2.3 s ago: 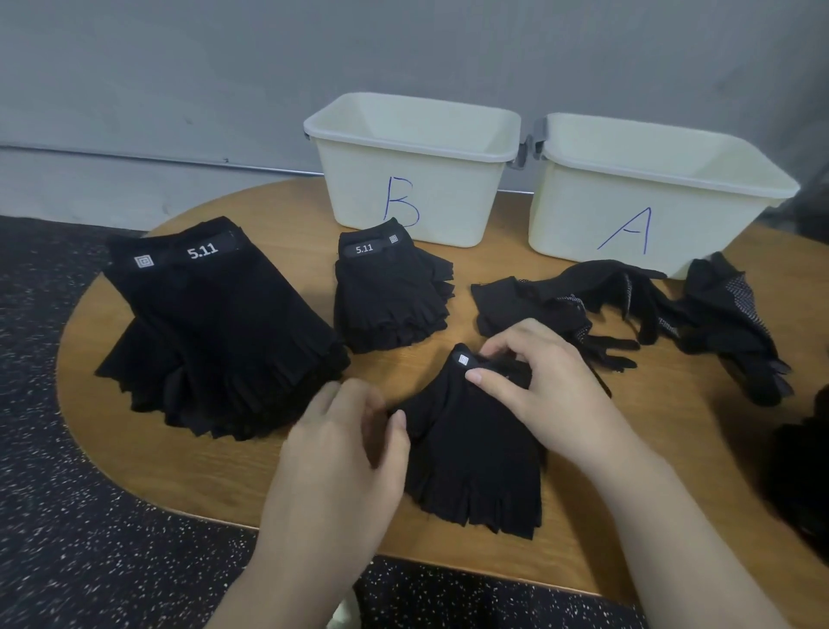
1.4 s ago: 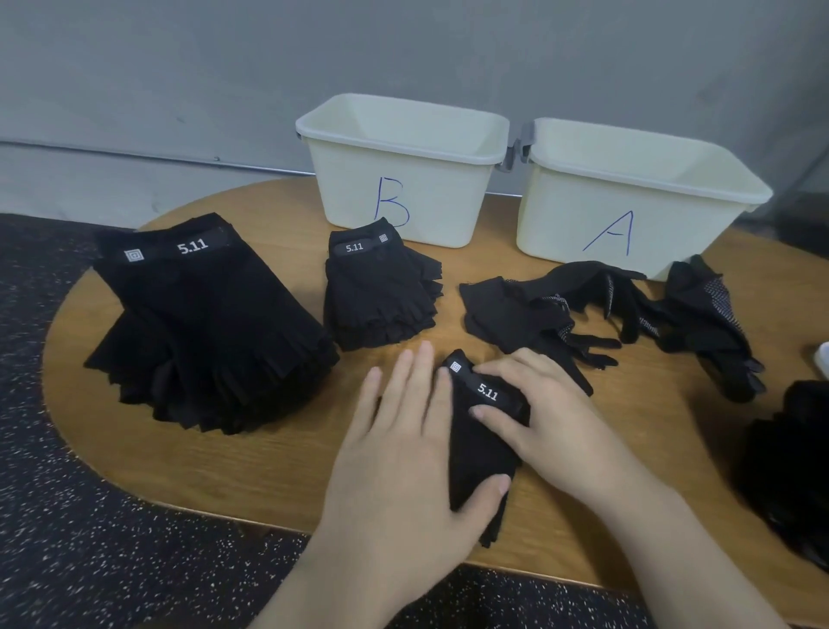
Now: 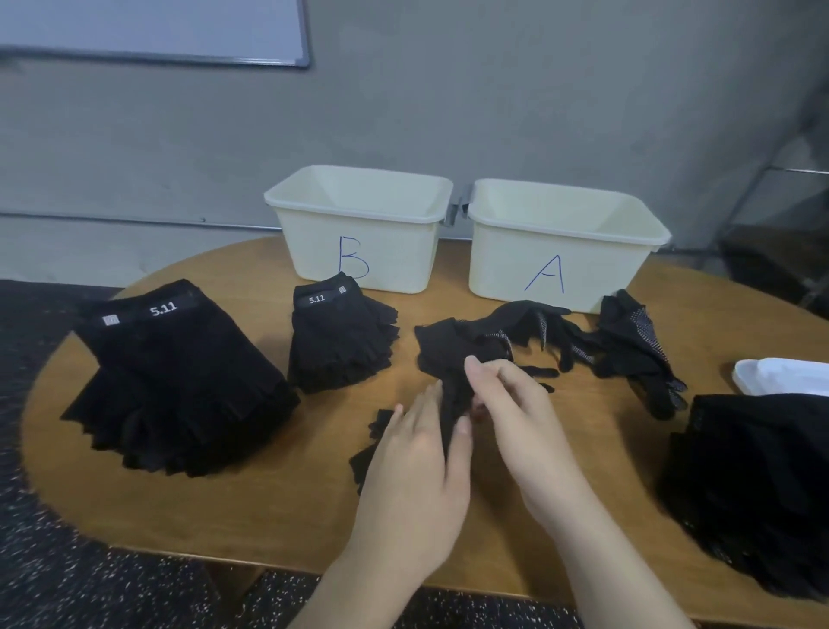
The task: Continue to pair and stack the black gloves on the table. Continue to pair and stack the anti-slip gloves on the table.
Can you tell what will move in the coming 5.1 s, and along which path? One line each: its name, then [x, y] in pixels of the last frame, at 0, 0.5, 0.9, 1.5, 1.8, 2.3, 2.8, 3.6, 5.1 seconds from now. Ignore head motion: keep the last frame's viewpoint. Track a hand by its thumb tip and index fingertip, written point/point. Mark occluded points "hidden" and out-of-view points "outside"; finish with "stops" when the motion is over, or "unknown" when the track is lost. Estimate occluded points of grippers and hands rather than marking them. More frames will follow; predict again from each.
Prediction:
pair of black fingerless 5.11 gloves: [447, 418] [408, 431] [392, 390] [339, 311] [334, 318] [316, 323] [336, 322] stops
black dotted anti-slip glove: [477, 345] [477, 345] [477, 345] [477, 345] [477, 345] [477, 345] [477, 345] [485, 363] [473, 402]
left hand: [460, 410]/[454, 375] [374, 382]/[416, 388] [380, 389]/[388, 368] [318, 362]/[332, 357] [317, 362]/[319, 360] [321, 373]/[324, 364] [330, 393]/[330, 378] [465, 389]/[476, 339] [442, 373]/[446, 386]
right hand: [465, 363]/[472, 405] [440, 374]/[419, 372] [414, 333]/[404, 336] [346, 261]/[339, 261] [335, 268]/[330, 273] [311, 293]/[310, 254] [302, 341]/[301, 296] [501, 410]/[503, 379] [472, 409]/[471, 385]

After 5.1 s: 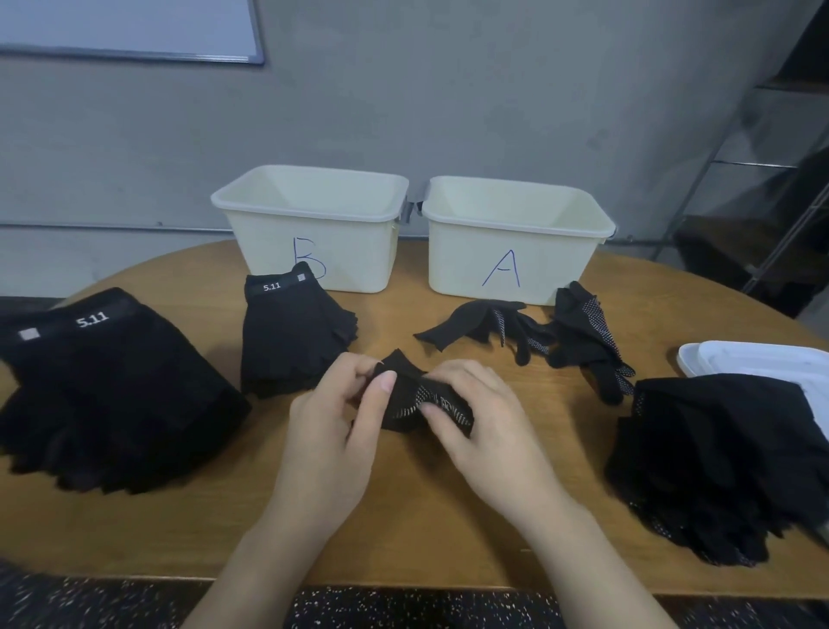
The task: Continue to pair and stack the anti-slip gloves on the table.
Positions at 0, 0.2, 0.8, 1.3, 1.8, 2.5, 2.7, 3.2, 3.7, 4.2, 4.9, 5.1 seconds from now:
black dotted anti-slip glove: [417, 399] [392, 411] [363, 504] [388, 487] [375, 472] stops
black dotted anti-slip glove: [400, 363] [400, 363] [400, 363] [400, 363] [398, 399] [411, 367] [351, 424] [370, 517] [354, 473] [377, 451] [388, 448] [395, 449]
left hand: [387, 372]/[393, 385] [348, 364]/[360, 378] [331, 402]/[318, 408] [351, 423]/[344, 413] [382, 453]/[382, 402] [380, 422]/[384, 383] [361, 375]/[393, 371] [352, 385]/[373, 382] [320, 379]/[345, 368] [328, 381]/[337, 381] [317, 389]/[314, 381] [319, 398]/[317, 378]
right hand: [424, 406]/[423, 382] [429, 403]/[423, 411] [431, 469]/[441, 504] [454, 416]/[459, 410] [416, 373]/[430, 384] [456, 327]/[474, 336] [452, 348]/[476, 352] [428, 437]/[426, 415] [434, 430]/[431, 448] [433, 428]/[425, 439] [434, 419]/[434, 430] [433, 423]/[438, 422]

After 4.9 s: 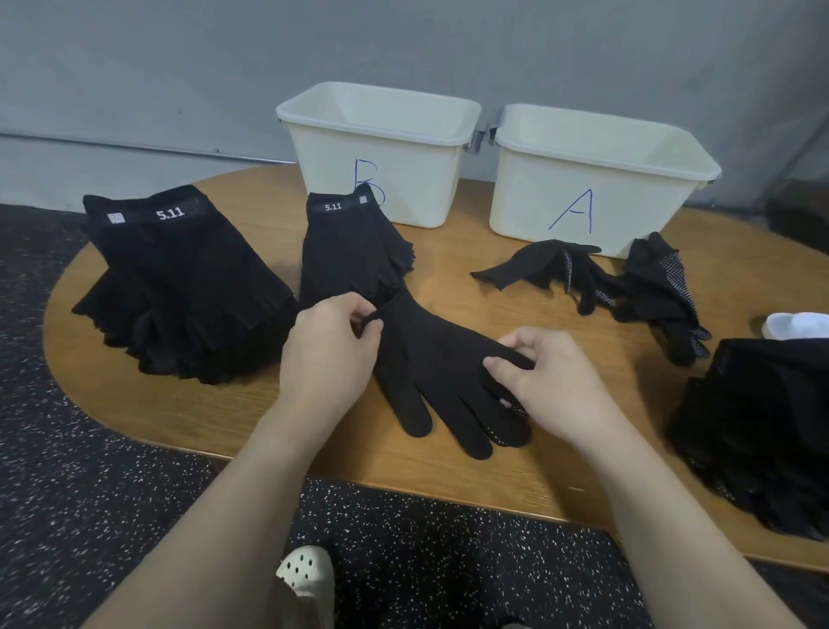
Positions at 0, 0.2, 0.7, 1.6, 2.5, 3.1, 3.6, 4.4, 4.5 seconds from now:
black dotted anti-slip glove: [443, 383] [443, 383] [443, 383] [443, 383] [443, 383] [443, 383] [437, 390] [523, 387] [527, 390]
black dotted anti-slip glove: [447, 371] [452, 374] [466, 383] [479, 395] [457, 393] [457, 393] [440, 382] [508, 383] [512, 386]
left hand: [374, 312]/[371, 304] [375, 321]/[373, 302] [394, 329]/[386, 330] [417, 343]/[421, 347] [408, 342]/[403, 356] [424, 374]/[392, 344] [414, 365]/[398, 368] [493, 364]/[498, 355] [500, 368]/[507, 360]
right hand: [490, 354]/[489, 364] [487, 358]/[493, 358] [508, 359]/[507, 363] [525, 356]/[531, 360] [445, 396]/[462, 334] [474, 378]/[478, 333] [443, 379]/[461, 330] [482, 421]/[532, 331] [484, 422]/[535, 331]

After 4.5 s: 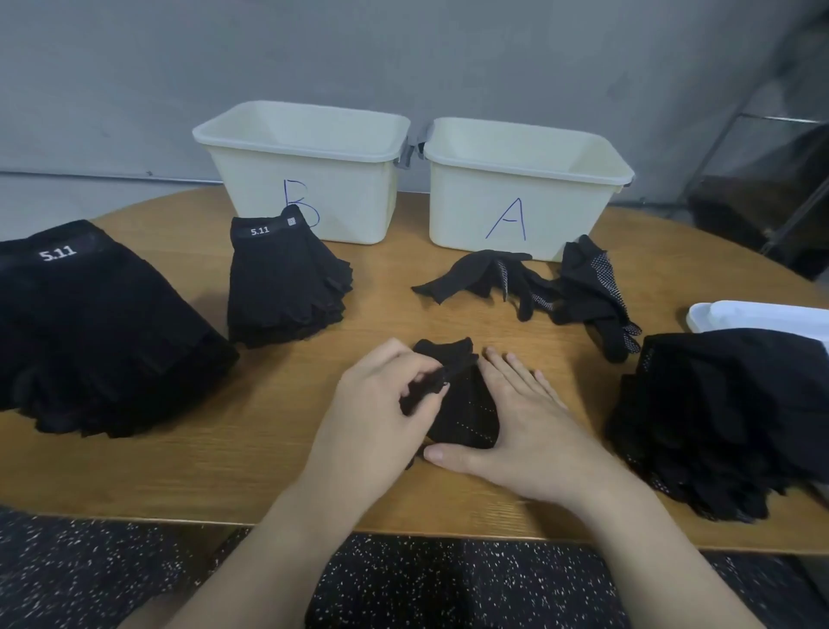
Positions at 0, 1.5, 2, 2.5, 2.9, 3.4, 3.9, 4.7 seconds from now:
black dotted anti-slip glove: [457, 410] [444, 407] [521, 418] [793, 452] [801, 381] [768, 389] stops
black dotted anti-slip glove: [455, 401] [436, 398] [521, 406] [804, 435] [812, 364] [777, 374] stops
left hand: [438, 385]/[444, 377] [420, 386]/[408, 380] [553, 410]/[511, 359] [746, 375]/[775, 362] [740, 313]/[737, 326] [760, 292]/[740, 265] [734, 359]/[718, 307] [469, 293]/[473, 266]
right hand: [424, 444]/[475, 342] [441, 381]/[457, 299] [548, 379]/[557, 387] outside outside outside [821, 378]/[791, 315] [494, 300]/[520, 263]

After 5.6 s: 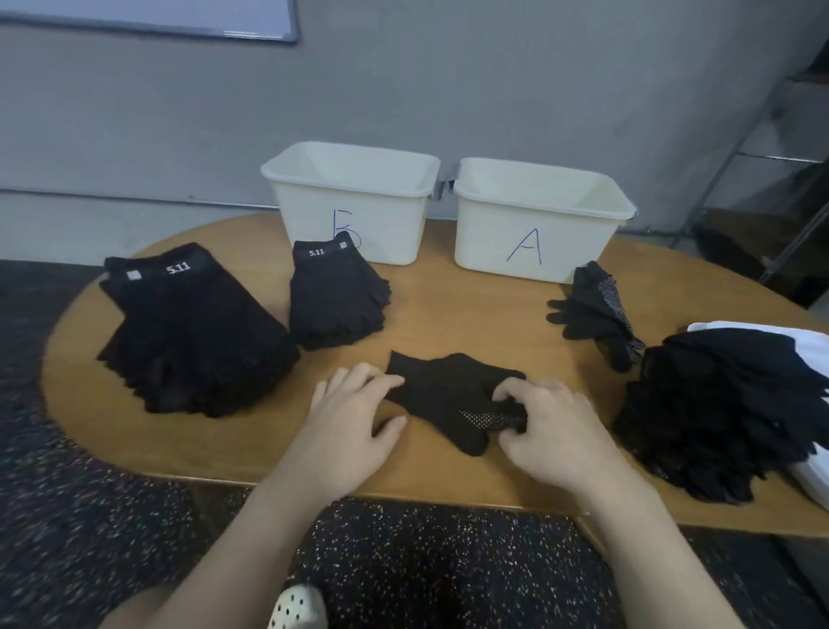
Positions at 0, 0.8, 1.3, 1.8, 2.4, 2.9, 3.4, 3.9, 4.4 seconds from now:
black dotted anti-slip glove: [460, 393] [434, 376] [481, 346] [495, 347] [457, 362] [440, 392] [448, 380] [455, 391] [455, 391]
black dotted anti-slip glove: [482, 420] [471, 400] [471, 400] [459, 404] [370, 442] [368, 459] [367, 459] [374, 457] [386, 465]
left hand: [406, 409]/[407, 369] [397, 372]/[388, 368] [417, 360]/[421, 357] [454, 406]/[439, 394] [382, 426]/[395, 390] [404, 398]/[386, 417] [409, 410]/[390, 423] [414, 401]/[391, 411] [429, 421]/[414, 423]
right hand: [504, 423]/[489, 397] [404, 412]/[419, 363] [489, 332]/[476, 345] [510, 324]/[489, 329] [463, 349]/[439, 335] [465, 367]/[460, 366] [429, 418]/[432, 367] [452, 432]/[442, 386] [450, 437]/[444, 390]

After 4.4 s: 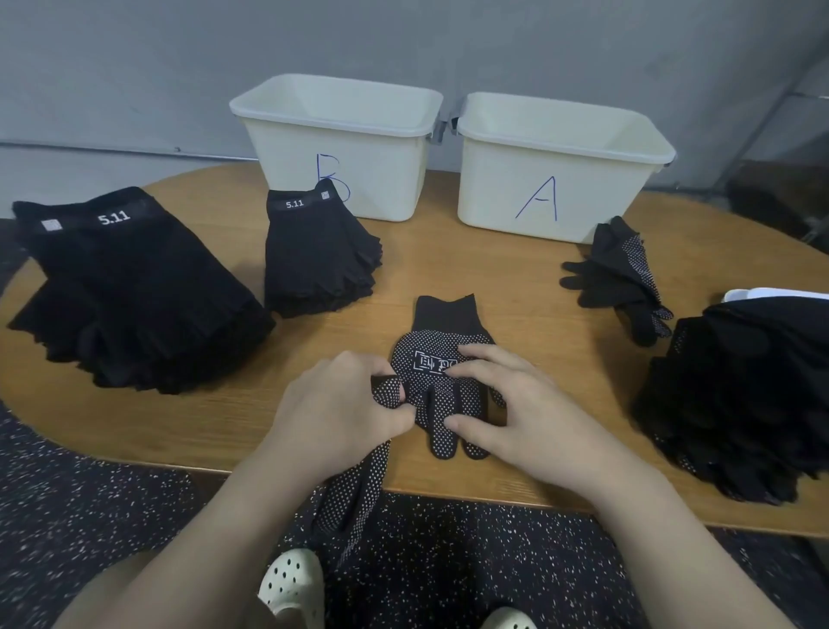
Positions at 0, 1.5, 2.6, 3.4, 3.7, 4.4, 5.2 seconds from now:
black dotted anti-slip glove: [363, 454] [360, 398] [426, 350] [427, 422] [431, 385] stops
left hand: [419, 401]/[402, 402] [340, 322]/[384, 340] [415, 330]/[421, 337] [406, 330]/[404, 349] [405, 354]/[404, 352] [409, 352]/[402, 352] [395, 358]/[391, 368]
right hand: [442, 420]/[438, 365] [417, 397]/[405, 343] [410, 375]/[422, 321] [477, 329]/[456, 362] [467, 314]/[452, 342] [465, 301]/[462, 333] [456, 316]/[455, 332]

